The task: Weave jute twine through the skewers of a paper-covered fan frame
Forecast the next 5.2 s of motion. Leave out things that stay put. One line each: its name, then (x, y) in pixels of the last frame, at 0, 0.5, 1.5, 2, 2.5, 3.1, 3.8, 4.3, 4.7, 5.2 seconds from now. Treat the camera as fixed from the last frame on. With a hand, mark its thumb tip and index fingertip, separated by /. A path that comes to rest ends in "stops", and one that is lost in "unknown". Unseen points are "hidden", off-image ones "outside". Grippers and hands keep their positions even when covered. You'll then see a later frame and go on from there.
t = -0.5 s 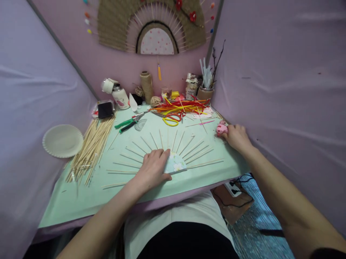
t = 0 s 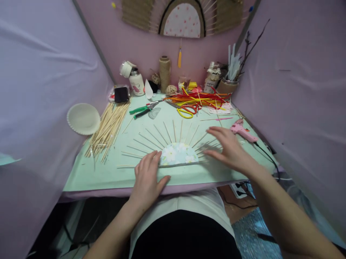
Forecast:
floral paper fan frame with skewers: (178, 153) (172, 155) (178, 153) (178, 154) (178, 154) (179, 154) (174, 155) (172, 156) (164, 115) (168, 113)
left hand: (165, 172)/(161, 153) (161, 170)/(156, 156) (162, 165)/(161, 156) (162, 166)/(161, 156) (164, 166)/(162, 153) (165, 166)/(162, 153) (174, 181)/(175, 170) (170, 159)/(171, 153) (156, 122)/(154, 113) (160, 117)/(161, 114)
right hand: (205, 150)/(205, 131) (179, 166)/(173, 144) (197, 163)/(194, 154) (198, 163)/(195, 155) (197, 163)/(196, 155) (196, 163)/(197, 151) (179, 165)/(172, 141) (176, 170)/(174, 142) (180, 135)/(183, 130) (184, 109)/(178, 108)

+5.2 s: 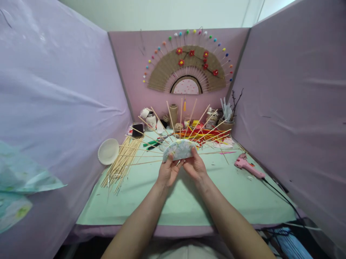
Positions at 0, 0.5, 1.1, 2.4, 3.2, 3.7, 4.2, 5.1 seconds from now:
floral paper fan frame with skewers: (179, 149) (178, 150) (172, 152) (169, 149) (176, 149) (177, 151) stops
left hand: (173, 152)/(173, 149) (172, 152)/(173, 149) (175, 156)/(171, 152) (165, 151)/(164, 145) (165, 150)/(166, 145) (164, 150)/(168, 149) (164, 152)/(166, 148) (160, 152)/(164, 149)
right hand: (192, 146)/(187, 144) (189, 148)/(186, 146) (183, 157)/(186, 150) (178, 155)/(182, 166) (188, 148)/(188, 147) (190, 148)/(189, 148) (189, 148)/(187, 148) (196, 148)/(186, 147)

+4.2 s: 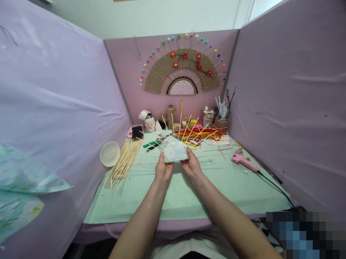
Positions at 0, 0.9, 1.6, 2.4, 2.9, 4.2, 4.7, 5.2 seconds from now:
floral paper fan frame with skewers: (175, 150) (174, 151) (172, 149) (177, 148) (173, 149) (177, 164) (177, 171) (171, 171)
left hand: (164, 151)/(165, 147) (160, 152)/(163, 149) (158, 151)/(162, 148) (162, 150)/(168, 149) (167, 153)/(165, 148) (184, 167)/(178, 156) (184, 177)/(181, 162) (178, 176)/(171, 154)
right hand: (186, 147)/(185, 146) (193, 145)/(184, 145) (186, 147)/(183, 148) (192, 148)/(189, 147) (183, 149)/(183, 150) (182, 162)/(181, 164) (183, 167)/(180, 168) (174, 170)/(177, 175)

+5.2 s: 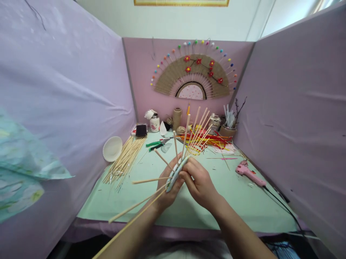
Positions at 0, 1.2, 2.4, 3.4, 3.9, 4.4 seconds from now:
floral paper fan frame with skewers: (177, 173) (179, 173) (175, 147) (182, 160) (182, 176) (177, 177)
right hand: (181, 172)/(183, 178) (176, 181)/(180, 188) (188, 150)/(183, 159) (195, 158)/(195, 167) (189, 194)/(187, 192) (175, 197)/(177, 173)

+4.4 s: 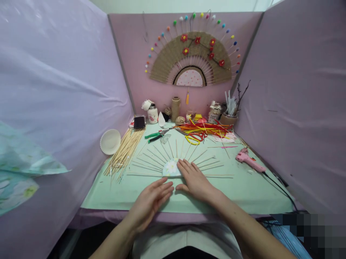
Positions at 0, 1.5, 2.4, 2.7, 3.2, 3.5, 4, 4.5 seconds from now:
left hand: (164, 181)/(167, 176) (191, 177)/(182, 156) (191, 178)/(182, 157) (192, 175)/(184, 155) (190, 180)/(180, 158) stops
right hand: (175, 186)/(177, 163) (179, 185)/(176, 159) (178, 184)/(175, 159) (180, 177)/(178, 157) (182, 183)/(179, 161) stops

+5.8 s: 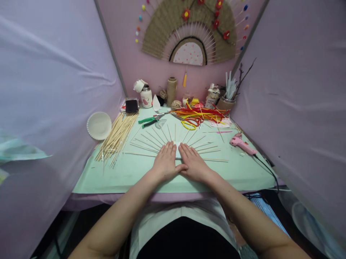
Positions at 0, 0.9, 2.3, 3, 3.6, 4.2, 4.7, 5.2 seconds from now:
loose ball of jute twine: (163, 94) (163, 94) (172, 82) (168, 130) (166, 131) (165, 131) (164, 138) (162, 128)
left hand: (186, 164)/(177, 145) (187, 148)/(189, 137) (185, 149)/(187, 137) (165, 122)/(166, 121) (173, 134)/(168, 122) (165, 124)/(166, 123) (163, 126)/(168, 133) (159, 122)/(165, 125)
right hand: (179, 168)/(178, 147) (168, 99)/(164, 94) (168, 83)/(171, 79) (164, 129)/(165, 128) (174, 127)/(173, 126) (189, 123)/(189, 123) (172, 131)/(170, 130) (181, 123)/(181, 126)

